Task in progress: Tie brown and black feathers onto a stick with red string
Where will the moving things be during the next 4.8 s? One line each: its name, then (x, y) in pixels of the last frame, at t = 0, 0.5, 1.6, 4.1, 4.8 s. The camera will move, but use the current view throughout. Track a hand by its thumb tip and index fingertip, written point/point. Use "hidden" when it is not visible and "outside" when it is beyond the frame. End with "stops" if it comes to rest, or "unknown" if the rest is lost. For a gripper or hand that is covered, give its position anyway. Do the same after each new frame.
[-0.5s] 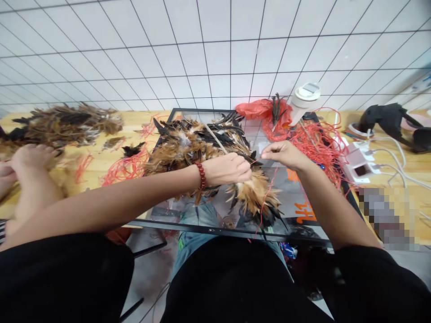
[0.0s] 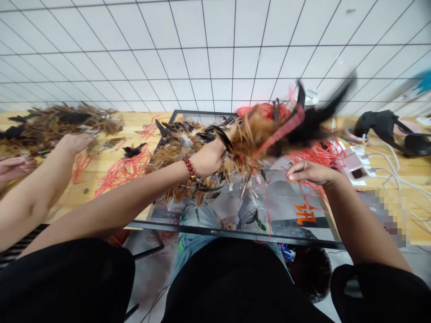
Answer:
brown and black feather bundle on a stick: (259, 136) (234, 108) (240, 152) hidden (226, 116)
long strand of red string: (268, 184) (312, 199) hidden hidden (251, 182)
left hand: (231, 155)/(235, 154) (219, 149)/(220, 143) (245, 180)/(241, 176) unknown
right hand: (290, 180)/(292, 176) (328, 202)/(322, 193) (249, 192)/(252, 188) (233, 243)/(232, 245) (269, 185)/(273, 171)

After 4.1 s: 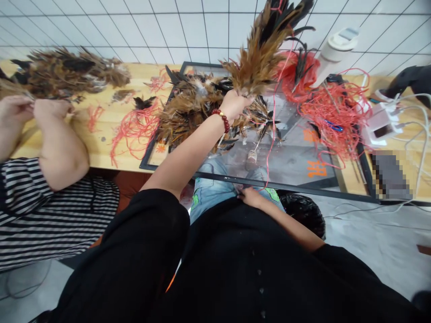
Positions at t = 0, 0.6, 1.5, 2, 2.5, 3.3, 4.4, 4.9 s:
brown and black feather bundle on a stick: hidden (252, 37) (220, 31) (285, 103) (273, 21) (285, 72) (273, 85) (278, 135)
right hand: (240, 195)/(239, 197) (284, 133)/(289, 121) unknown

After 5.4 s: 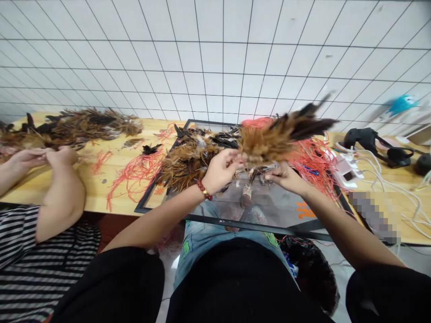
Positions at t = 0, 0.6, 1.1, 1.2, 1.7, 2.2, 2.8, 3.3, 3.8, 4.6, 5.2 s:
brown and black feather bundle on a stick: (269, 142) (269, 179) (267, 145) (253, 141) (258, 174) (245, 140) (253, 164) (251, 146) (266, 151) (266, 132) (323, 130)
left hand: (241, 164)/(241, 156) (248, 176)/(248, 176) (238, 164)/(241, 161) (234, 159)/(234, 158) (237, 176)/(240, 172) (230, 167)/(231, 165) (234, 168)/(238, 164) (231, 164)/(235, 161) (238, 165)/(240, 162) (259, 160)/(255, 162) (306, 162)/(296, 164)
right hand: (266, 178)/(263, 180) (258, 153)/(254, 154) (257, 178)/(253, 180) (254, 179)/(251, 181) (248, 156)/(243, 157) (256, 179)/(256, 183) (258, 154)/(252, 154) (248, 181)/(249, 186) (249, 166)/(248, 169) (266, 190)/(269, 185) (312, 185)/(305, 157)

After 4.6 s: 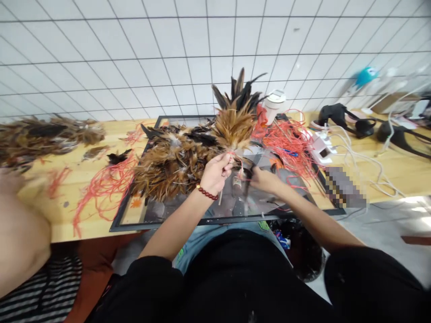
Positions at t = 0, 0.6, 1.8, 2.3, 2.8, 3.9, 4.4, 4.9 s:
brown and black feather bundle on a stick: (235, 124) (285, 117) hidden hidden (359, 155) (347, 153) stops
long narrow black feather: hidden hidden hidden hidden hidden (277, 237) (229, 173) (227, 171)
left hand: (235, 155)/(232, 157) (279, 151)/(271, 154) (321, 216)/(324, 202) (254, 190)/(257, 189) (244, 193)/(245, 192) (273, 239)/(273, 226) (199, 190)/(202, 181) (202, 248)/(205, 242)
right hand: (250, 181)/(253, 175) (288, 173)/(280, 144) unknown

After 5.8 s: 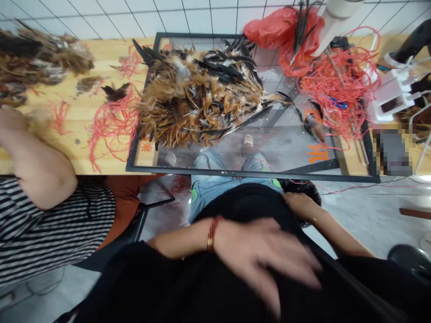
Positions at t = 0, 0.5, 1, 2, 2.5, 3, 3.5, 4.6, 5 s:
long narrow black feather: (244, 122) (244, 122) (244, 122) (244, 122) (244, 122) (259, 112) (242, 89) (243, 97) (250, 102)
long curved black feather: (292, 105) (292, 105) (292, 105) hidden hidden hidden (297, 116) (244, 79) (283, 63)
left hand: (247, 229)/(249, 209) (303, 226)/(317, 225) (294, 175)/(290, 168) (277, 170)/(274, 153) (286, 173)/(280, 159) (259, 124)/(259, 120) (239, 103)/(240, 103) (241, 95)/(236, 96) (246, 102)/(248, 100)
right hand: (288, 204)/(285, 201) (284, 162)/(272, 165) (375, 98)/(337, 89) (293, 106)/(288, 101) (305, 91)/(302, 86) (310, 92)/(312, 93) (310, 121)/(315, 122) (253, 106)/(258, 113) (260, 96)/(261, 105)

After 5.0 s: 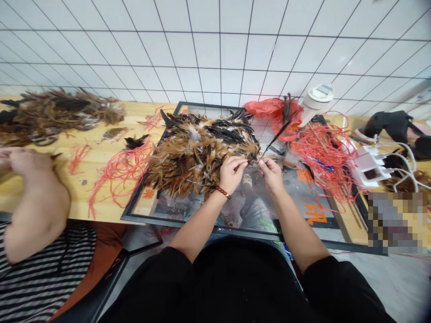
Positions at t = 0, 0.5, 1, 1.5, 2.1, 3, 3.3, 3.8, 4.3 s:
long narrow black feather: (251, 158) (255, 158) (255, 158) (254, 159) (254, 159) (255, 158) (256, 158) (258, 160) (260, 161)
long curved black feather: (276, 136) (244, 141) (238, 135) (235, 136) (238, 136) (240, 135) (241, 136) (249, 140) (256, 141)
short dark feather: (276, 151) (276, 151) (276, 151) (280, 149) (280, 152) (279, 157) (283, 149) (264, 156) (268, 142)
left hand: (246, 163)/(248, 161) (252, 166)/(249, 169) (249, 162)/(246, 165) (246, 159)/(242, 162) (248, 161)/(244, 164) (251, 163)/(244, 166) (253, 164)/(246, 167) (257, 169)/(251, 171) (260, 172)/(254, 172)
right hand: (259, 161)/(260, 165) (254, 166)/(253, 170) (284, 159)/(291, 150) (288, 158)/(288, 159) (279, 159)/(284, 153) (275, 168)/(275, 171) (280, 159)/(286, 153) (257, 166)/(265, 148) (264, 161)/(263, 159)

